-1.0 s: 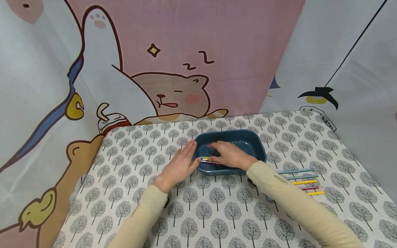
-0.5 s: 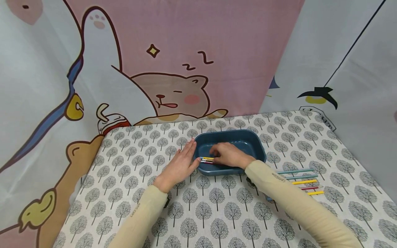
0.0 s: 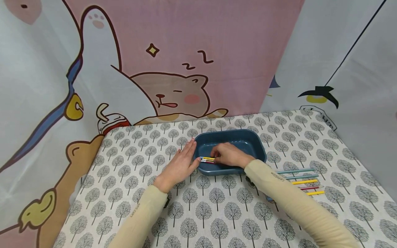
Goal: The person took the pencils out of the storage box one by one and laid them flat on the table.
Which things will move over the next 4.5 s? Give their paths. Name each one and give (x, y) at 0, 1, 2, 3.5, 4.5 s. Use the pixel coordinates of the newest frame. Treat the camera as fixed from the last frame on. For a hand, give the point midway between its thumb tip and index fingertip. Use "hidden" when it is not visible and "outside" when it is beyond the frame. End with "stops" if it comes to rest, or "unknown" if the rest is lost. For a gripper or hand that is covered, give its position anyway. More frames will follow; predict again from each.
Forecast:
yellow pencil with blue cap: (226, 161) (227, 161) (231, 151) (258, 151) (282, 166)
right hand: (217, 160) (217, 160) (222, 150) (252, 151) (277, 166)

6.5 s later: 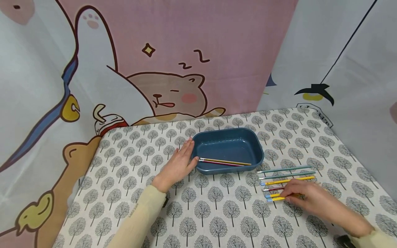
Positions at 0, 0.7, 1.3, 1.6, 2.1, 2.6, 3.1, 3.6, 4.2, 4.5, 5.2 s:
right hand: (287, 200) (289, 202) (289, 202) (289, 203) (288, 202) (287, 192) (268, 170) (242, 160) (220, 148) (214, 146) (210, 152)

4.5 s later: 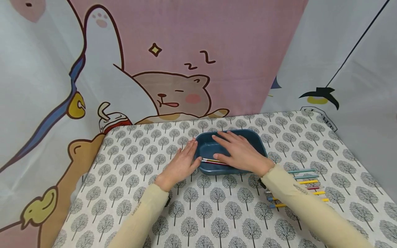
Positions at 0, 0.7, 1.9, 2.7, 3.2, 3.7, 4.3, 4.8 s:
yellow and black striped pencil with white eraser: (228, 163) (228, 163) (228, 162) (228, 159) (230, 150) (239, 146) (258, 145) (272, 150)
right hand: (218, 146) (213, 153) (216, 163) (216, 161) (217, 153) (224, 150) (242, 149) (256, 155)

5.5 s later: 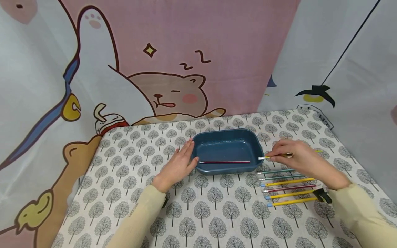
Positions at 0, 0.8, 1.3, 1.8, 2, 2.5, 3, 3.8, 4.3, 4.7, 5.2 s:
yellow and black striped pencil with white eraser: (290, 154) (294, 161) (290, 161) (284, 165) stops
right hand: (274, 160) (279, 165) (274, 167) (270, 169) (270, 169) (270, 169) (270, 169) (272, 149) (257, 144) (239, 144) (222, 145)

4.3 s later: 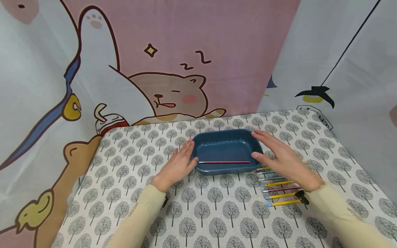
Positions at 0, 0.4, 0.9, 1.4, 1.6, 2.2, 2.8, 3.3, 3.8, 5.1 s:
red and black striped pencil with white eraser: (225, 162) (225, 162) (225, 162) (225, 162) (225, 162) (225, 162) (224, 162) (225, 163) (226, 154) (240, 142)
right hand: (257, 144) (239, 144) (222, 145) (216, 150) (215, 153) (215, 161) (218, 165) (218, 163) (219, 154) (235, 141)

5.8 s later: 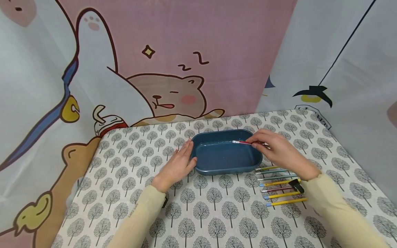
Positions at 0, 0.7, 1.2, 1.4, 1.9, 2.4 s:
red and black striped pencil with white eraser: (260, 145) (283, 150) (292, 153) (292, 156) (286, 158) (284, 161)
right hand: (255, 145) (278, 150) (285, 154) (285, 156) (279, 161) (274, 163)

